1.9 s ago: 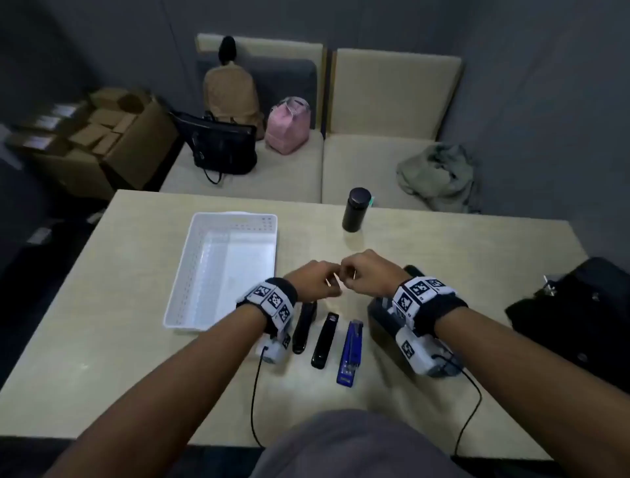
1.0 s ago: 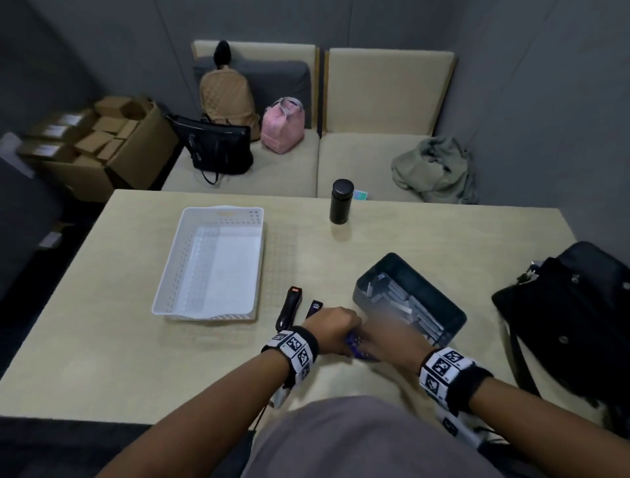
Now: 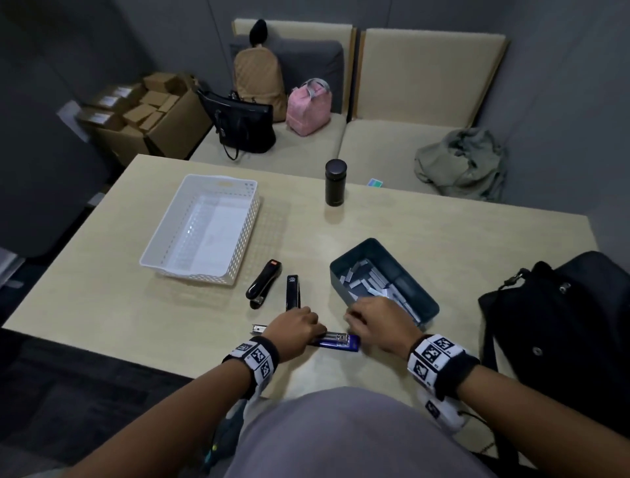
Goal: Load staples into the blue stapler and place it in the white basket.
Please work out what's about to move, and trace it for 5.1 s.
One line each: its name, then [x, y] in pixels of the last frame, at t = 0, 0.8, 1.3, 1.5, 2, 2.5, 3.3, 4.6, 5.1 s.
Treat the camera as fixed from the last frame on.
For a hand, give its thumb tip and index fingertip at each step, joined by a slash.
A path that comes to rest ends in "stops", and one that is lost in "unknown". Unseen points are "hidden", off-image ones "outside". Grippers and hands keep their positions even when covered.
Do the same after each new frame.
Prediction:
blue stapler: [330, 340] [330, 336] [326, 338] [317, 335] [332, 336] [323, 337] [318, 335] [323, 335] [315, 335]
silver staple strip: hidden [369, 289] [323, 318] [333, 330] [373, 307] [345, 317] [321, 334] hidden [331, 336]
left hand: [309, 338]/[316, 337] [316, 332]/[322, 329] [317, 333]/[316, 328] [316, 333]/[316, 330] [337, 332]/[330, 338] [318, 327]/[333, 325] [308, 330]/[320, 327] [322, 331]/[311, 324] [302, 334]/[305, 330]
right hand: [346, 316]/[353, 321] [374, 293]/[379, 296] [327, 327]/[325, 324] [333, 332]/[329, 328] [370, 311]/[363, 300] [348, 322]/[340, 312] [346, 354]/[334, 336] [351, 353]/[345, 346] [337, 343]/[331, 331]

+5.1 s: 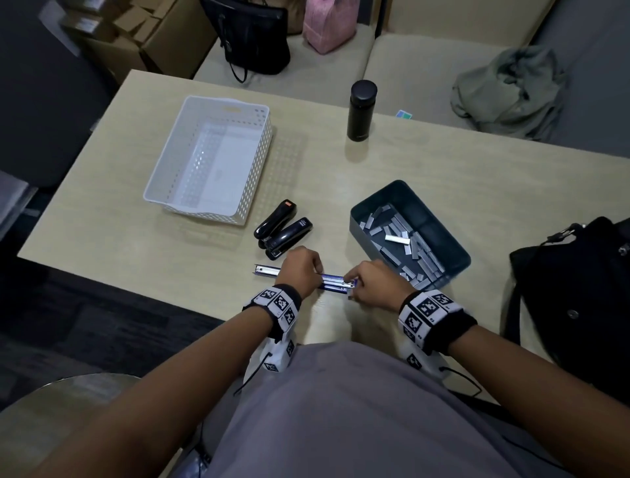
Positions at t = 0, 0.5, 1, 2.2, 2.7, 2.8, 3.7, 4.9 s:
blue stapler: [330, 283] [327, 283] [324, 284] [317, 281] [322, 282] [323, 282] [310, 280] [225, 142]
silver staple strip: [346, 284] [328, 274] [334, 273] [336, 281] [340, 281] [341, 281] hidden hidden
left hand: [315, 280]/[319, 277] [311, 278]/[316, 277] [310, 273]/[315, 277] [309, 268]/[311, 274] [309, 268]/[311, 274] [310, 269]/[311, 274] [278, 269]/[281, 266] [250, 118]/[253, 126]
right hand: [352, 291]/[346, 279] [329, 272]/[326, 268] [329, 281]/[330, 273] [330, 285]/[330, 281] [341, 288]/[335, 276] [341, 288]/[334, 273] [332, 286]/[327, 267] [217, 158]/[223, 157]

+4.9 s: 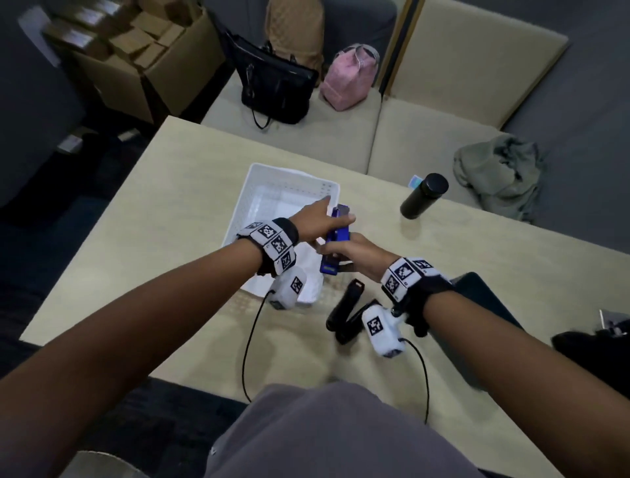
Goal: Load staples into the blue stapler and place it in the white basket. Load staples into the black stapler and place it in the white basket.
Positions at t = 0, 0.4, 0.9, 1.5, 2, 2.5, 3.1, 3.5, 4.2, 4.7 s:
blue stapler: [337, 239] [303, 224] [308, 224] [314, 225] stops
black stapler: [356, 323] [356, 323] [356, 323] [373, 341] [401, 358] [391, 357] [398, 361] [408, 359] stops
left hand: [353, 211]/[338, 210] [319, 207]/[303, 209] [335, 196]/[334, 192] [372, 334]/[376, 331] [398, 355]/[403, 342] [370, 358]/[372, 349] [376, 353]/[391, 348] [391, 350]/[394, 345] [386, 348]/[394, 344] [391, 353]/[394, 344]
right hand: [318, 250]/[318, 246] [320, 246]/[322, 227] [370, 289]/[369, 277] [411, 343]/[406, 328] [426, 369]/[427, 369] [429, 368]/[427, 367] [428, 371]/[425, 367] [480, 323]/[474, 325] [466, 333]/[462, 338] [483, 305]/[475, 297]

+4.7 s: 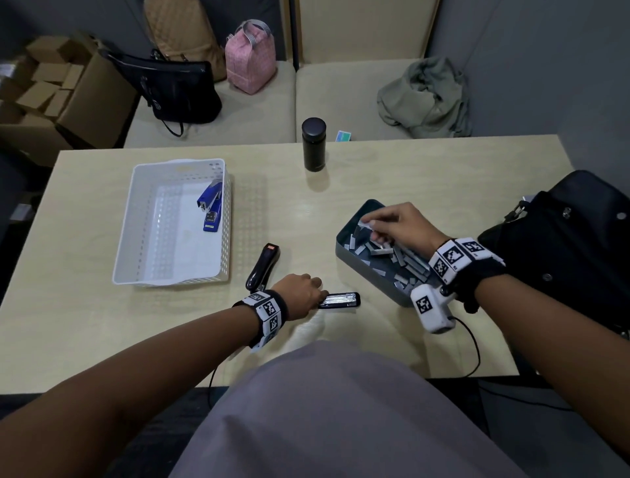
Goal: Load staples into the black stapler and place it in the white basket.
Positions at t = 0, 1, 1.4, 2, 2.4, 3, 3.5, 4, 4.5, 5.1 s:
black stapler: [337, 301] [323, 303] [323, 302] [323, 303] [324, 303] [325, 304] [322, 303] [339, 300] [326, 289] [173, 171]
silver staple strip: [365, 226] [333, 297] [333, 294] [335, 297] [335, 297] [334, 299] [333, 300] hidden hidden hidden
left hand: [315, 300]/[321, 292] [312, 302]/[316, 295] [310, 299]/[314, 295] [311, 300]/[315, 296] [311, 301]/[316, 296] [310, 302]/[315, 297] [294, 305]/[304, 293] [330, 312]/[333, 296] [305, 288]/[316, 278] [184, 176]/[182, 174]
right hand: [372, 225]/[365, 221] [336, 308]/[336, 306] [328, 300]/[328, 294] [330, 299]/[331, 297] [331, 299]/[331, 296] [337, 302]/[334, 296] [340, 301]/[336, 297] [348, 310]/[336, 292] [325, 304]/[328, 295] [197, 229]/[200, 212]

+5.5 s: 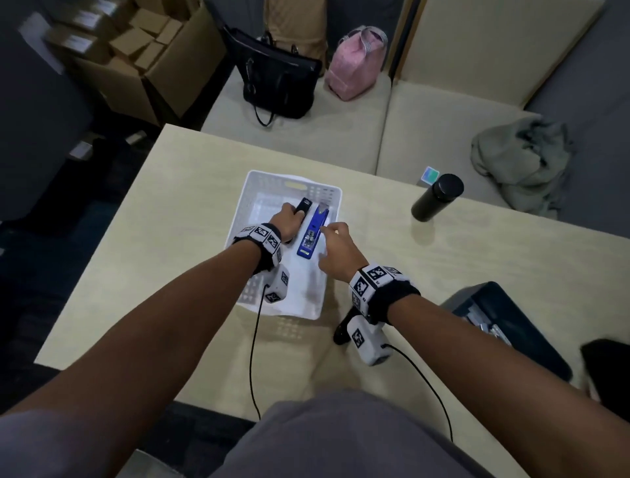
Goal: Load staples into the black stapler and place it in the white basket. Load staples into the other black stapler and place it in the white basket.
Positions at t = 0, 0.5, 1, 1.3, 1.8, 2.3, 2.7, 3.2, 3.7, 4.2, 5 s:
black stapler with orange tip: [345, 328] [345, 328] [345, 328] [366, 335] [412, 359] [386, 359] [408, 365] [413, 362] [415, 365] [418, 367] [414, 360]
left hand: [302, 211]/[294, 216] [305, 212]/[302, 222] [373, 283]/[384, 282] [362, 333]/[368, 322] [410, 367]/[409, 344] [363, 346]/[361, 338] [406, 362]/[398, 344] [414, 354]/[399, 336] [429, 367]/[395, 349] [425, 365]/[408, 354] [401, 343]/[410, 351]
right hand: [326, 257]/[321, 239] [333, 263]/[317, 235] [409, 289]/[391, 274] [427, 329]/[411, 315] [416, 371]/[427, 369] [433, 378]/[433, 373] [433, 384]/[434, 376] [435, 377]/[442, 383] [431, 375]/[437, 379] [447, 358]/[432, 352] [464, 336]/[457, 335]

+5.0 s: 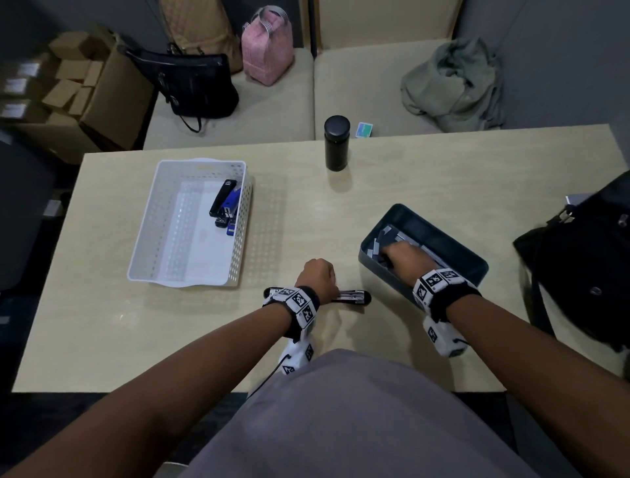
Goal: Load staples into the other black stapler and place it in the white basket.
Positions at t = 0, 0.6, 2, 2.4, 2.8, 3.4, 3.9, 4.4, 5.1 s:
black stapler with orange tip: [343, 297] [344, 297] [343, 298] [341, 299] [342, 299] [330, 301] [331, 302] [331, 301] [320, 299]
silver staple strip: hidden hidden [365, 233] [388, 235] [355, 246] [340, 296] [339, 297] [342, 296] hidden
left hand: [328, 284]/[333, 288] [328, 283]/[333, 287] [328, 280]/[330, 287] [329, 282]/[331, 289] [329, 283]/[330, 289] [324, 286]/[323, 289] [323, 287]/[324, 289] [322, 287]/[325, 288] [282, 309]/[285, 297]
right hand: [392, 263]/[387, 265] [394, 266]/[392, 268] [365, 231]/[359, 222] [389, 242]/[390, 233] [362, 253]/[356, 246] [348, 299]/[341, 295] [349, 298]/[349, 303] [349, 300]/[343, 296] [352, 301]/[351, 294]

